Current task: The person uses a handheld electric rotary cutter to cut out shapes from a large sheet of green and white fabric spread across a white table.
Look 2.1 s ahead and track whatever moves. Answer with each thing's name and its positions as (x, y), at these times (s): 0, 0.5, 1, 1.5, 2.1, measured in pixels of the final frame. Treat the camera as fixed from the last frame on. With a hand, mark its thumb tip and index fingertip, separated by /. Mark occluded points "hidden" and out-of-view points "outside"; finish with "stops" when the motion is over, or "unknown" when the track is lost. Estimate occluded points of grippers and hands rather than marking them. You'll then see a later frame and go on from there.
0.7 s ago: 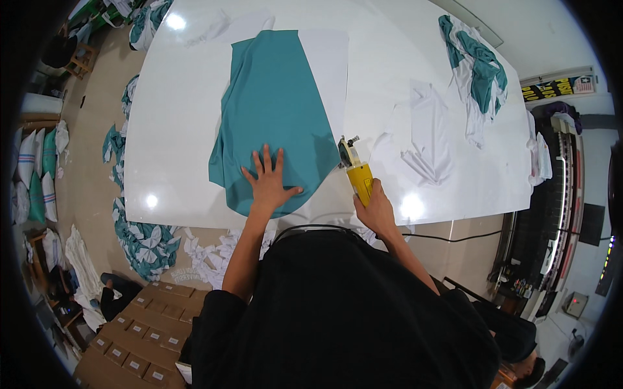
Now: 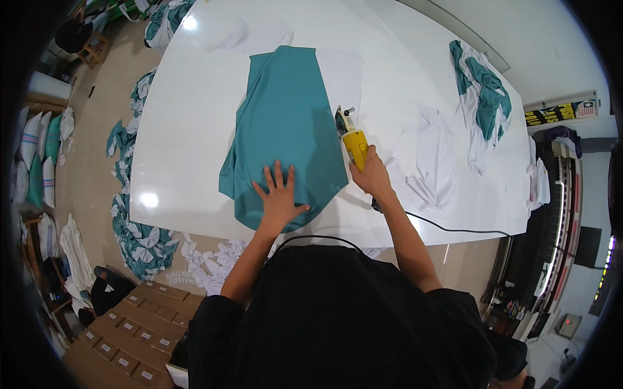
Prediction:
yellow electric rotary cutter: (354, 144) (346, 107) (338, 76) (333, 62) (340, 56)
left hand: (307, 209)/(290, 167) (307, 211)/(291, 169) (310, 212)/(293, 171) (312, 214)/(293, 172) (307, 216)/(303, 196)
right hand: (353, 164)/(368, 154) (345, 126)/(360, 117) (336, 93)/(353, 84) (329, 77)/(346, 69) (333, 67)/(352, 62)

